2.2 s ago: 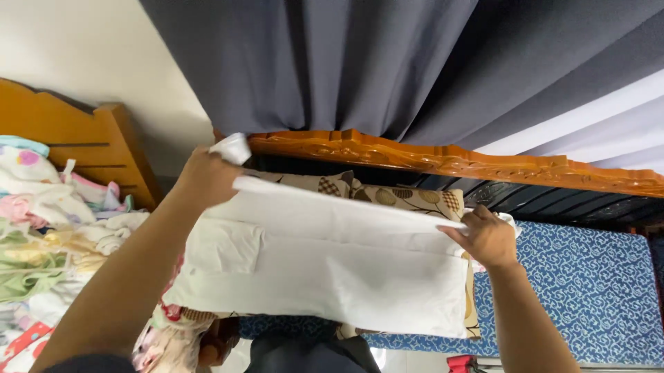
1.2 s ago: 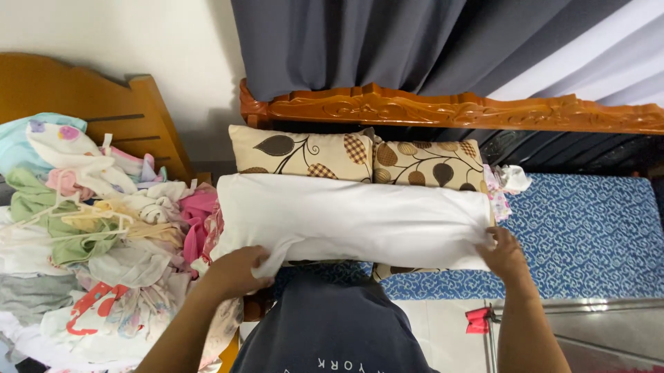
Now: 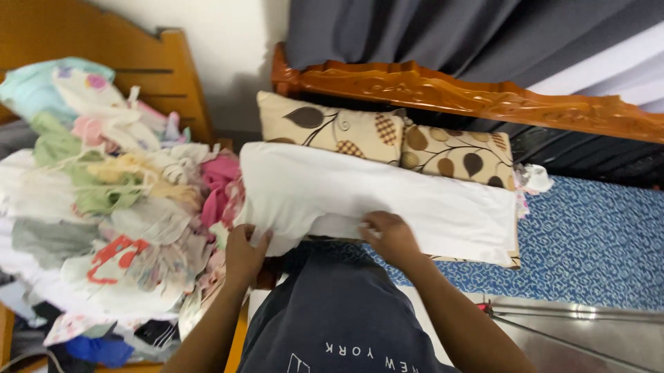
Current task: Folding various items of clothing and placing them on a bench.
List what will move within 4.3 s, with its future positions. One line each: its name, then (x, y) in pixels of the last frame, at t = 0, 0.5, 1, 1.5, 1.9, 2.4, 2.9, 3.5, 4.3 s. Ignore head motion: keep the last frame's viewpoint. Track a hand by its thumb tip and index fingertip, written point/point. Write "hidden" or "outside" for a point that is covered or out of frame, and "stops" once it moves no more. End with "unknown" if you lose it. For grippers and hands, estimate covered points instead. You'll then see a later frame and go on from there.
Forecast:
white T-shirt with ARMY print: (373, 205) (359, 204) (351, 201) (348, 200) (345, 203) (342, 200) (349, 203) (371, 202) (388, 199)
left hand: (269, 233)/(252, 229) (249, 233)/(248, 228) (259, 242)/(254, 225) (246, 239)/(237, 235) (246, 245)/(241, 232) (240, 233)/(235, 227) (240, 226)/(235, 211) (233, 221)/(231, 212) (273, 174)/(261, 161)
right hand: (361, 230)/(365, 223) (259, 266)/(264, 236) (268, 248)/(273, 245) (260, 251)/(270, 234) (255, 238)/(263, 229) (249, 245)/(262, 232) (273, 232)/(276, 224) (302, 249)/(306, 240) (341, 190)/(348, 175)

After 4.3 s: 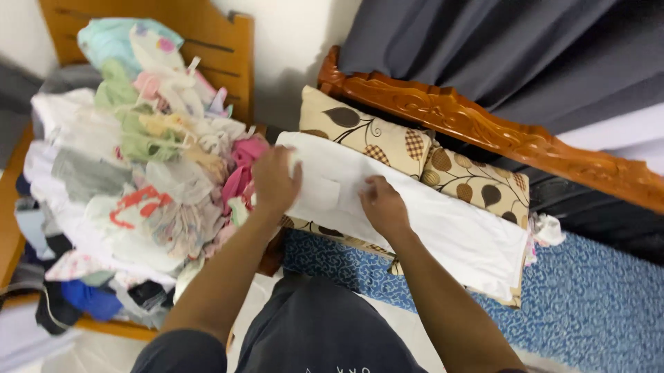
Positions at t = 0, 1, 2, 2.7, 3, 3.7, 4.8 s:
white T-shirt with ARMY print: (405, 212) (398, 218) (439, 224) (397, 211) (394, 210) (402, 214) (341, 192)
left hand: (302, 165)/(293, 151) (306, 181)/(283, 173) (346, 192)/(330, 180) (338, 180)/(320, 165) (410, 210)/(393, 192) (414, 218)/(399, 204) (308, 177)/(305, 180)
right hand: (361, 195)/(370, 182) (515, 261)/(529, 274) (571, 249)/(568, 236) (478, 244)/(497, 245) (469, 245)/(483, 247) (480, 254)/(478, 247) (370, 197)/(393, 192)

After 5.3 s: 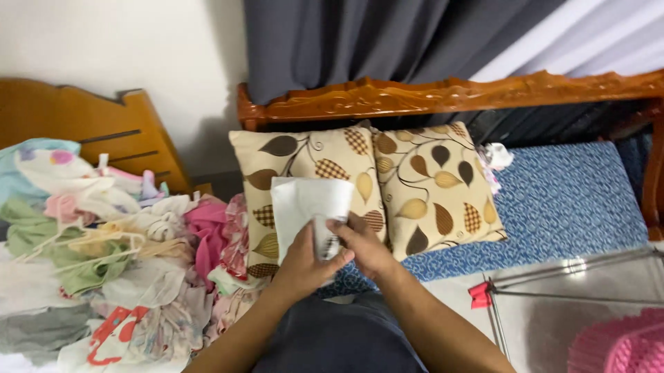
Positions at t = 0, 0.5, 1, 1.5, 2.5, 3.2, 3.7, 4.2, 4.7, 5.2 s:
white T-shirt with ARMY print: (309, 212) (354, 218) (484, 245) (482, 270) (541, 225) (529, 156) stops
left hand: (348, 254)/(325, 220) (395, 242)/(392, 231) (533, 295)/(534, 280) (527, 262)/(524, 265) (589, 207)/(580, 209) (583, 190)/(567, 195) (541, 216)/(535, 219) (482, 242)/(471, 241) (395, 292)/(390, 292) (329, 313)/(324, 310)
right hand: (335, 222)/(329, 218) (457, 261)/(432, 281) (593, 278)/(564, 262) (610, 274)/(578, 265) (637, 211)/(623, 210) (603, 200)/(595, 205) (558, 218)/(545, 219) (512, 207)/(499, 214) (455, 233)/(444, 238) (376, 227)/(370, 234)

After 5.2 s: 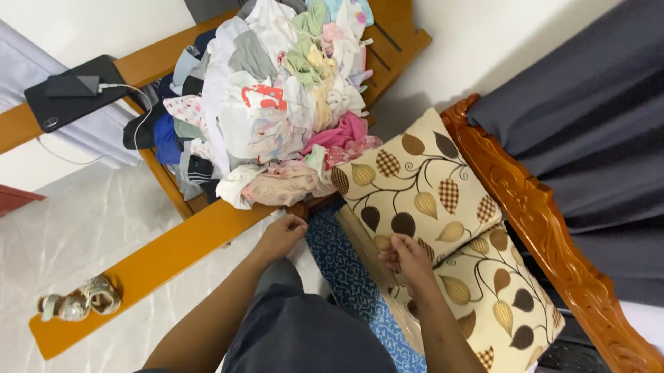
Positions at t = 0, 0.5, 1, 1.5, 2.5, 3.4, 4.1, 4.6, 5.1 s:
cream shorts with pink and blue print: (275, 133) (275, 133) (265, 94) (300, 72) (476, 229) (387, 194) (402, 186) (460, 245) (449, 279)
off-white garment with red print: (257, 106) (257, 106) (242, 104) (275, 122) (278, 137) stops
left hand: (303, 228)/(303, 225) (262, 110)/(248, 97) (247, 66)/(249, 65) (277, 14)/(289, 13) (359, 166)/(367, 120) (408, 187)/(416, 175) (399, 157)/(410, 151) (486, 293)/(494, 288) (474, 258)/(470, 264)
right hand: (396, 238)/(386, 239) (346, 154)/(339, 156) (337, 144)/(332, 148) (308, 114)/(335, 87) (544, 219)/(523, 199) (399, 191)/(398, 188) (444, 217)/(436, 218) (479, 248)/(466, 241) (482, 263)/(458, 243)

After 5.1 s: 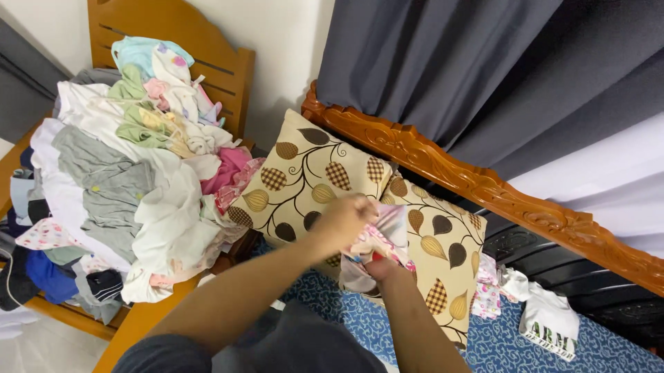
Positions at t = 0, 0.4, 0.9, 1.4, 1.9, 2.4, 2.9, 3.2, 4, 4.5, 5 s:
cream shorts with pink and blue print: (376, 243) (318, 213) (279, 182) (288, 216) (325, 200) (427, 234) (424, 245) (396, 218) (346, 151) (366, 222) (384, 174)
left hand: (372, 217)/(374, 223) (288, 143)/(289, 144) (309, 170)/(316, 163) (268, 171)/(276, 169) (330, 204)/(323, 208) (452, 301)/(445, 295) (424, 227)/(417, 222) (373, 158)/(371, 163) (364, 149)/(372, 149) (359, 182)/(336, 179) (351, 154)/(353, 133)
right hand: (387, 215)/(362, 210) (336, 250)/(331, 233) (285, 202)/(304, 182) (316, 201)/(309, 194) (341, 237)/(338, 228) (389, 244)/(384, 234) (411, 237)/(400, 225) (441, 249)/(423, 234) (446, 212)/(448, 209) (377, 193)/(379, 190) (387, 216)/(398, 191)

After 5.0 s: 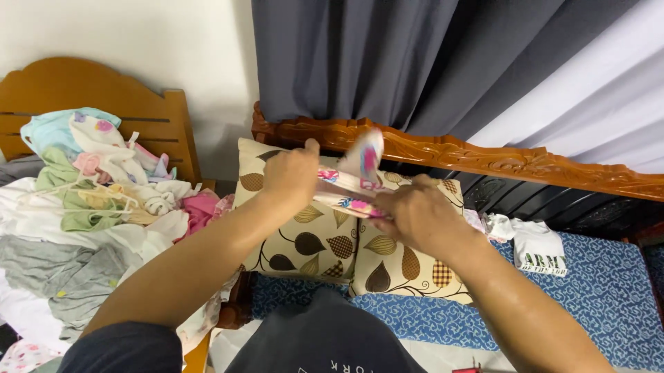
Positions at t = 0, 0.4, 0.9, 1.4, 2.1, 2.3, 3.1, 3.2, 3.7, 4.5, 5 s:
cream shorts with pink and blue print: (353, 186) (381, 114) (358, 224) (340, 198) (338, 198) (342, 197) (391, 210) (397, 216) (403, 214) (337, 236) (355, 213)
left hand: (314, 176)/(308, 155) (314, 111)/(317, 113) (319, 184)/(330, 180) (351, 167)/(352, 173) (309, 170)/(332, 170) (308, 186)/(333, 173) (352, 196)/(364, 202) (362, 198)/(369, 200) (371, 194)/(366, 202) (341, 204)/(342, 163) (293, 237)/(292, 237)
right hand: (370, 228)/(372, 199) (402, 154)/(404, 131) (390, 209)/(391, 191) (368, 207)/(373, 187) (387, 211)/(389, 208) (397, 206)/(398, 201) (437, 206)/(441, 206) (443, 203)/(446, 202) (439, 176)/(450, 158) (338, 201)/(336, 178) (422, 174)/(423, 174)

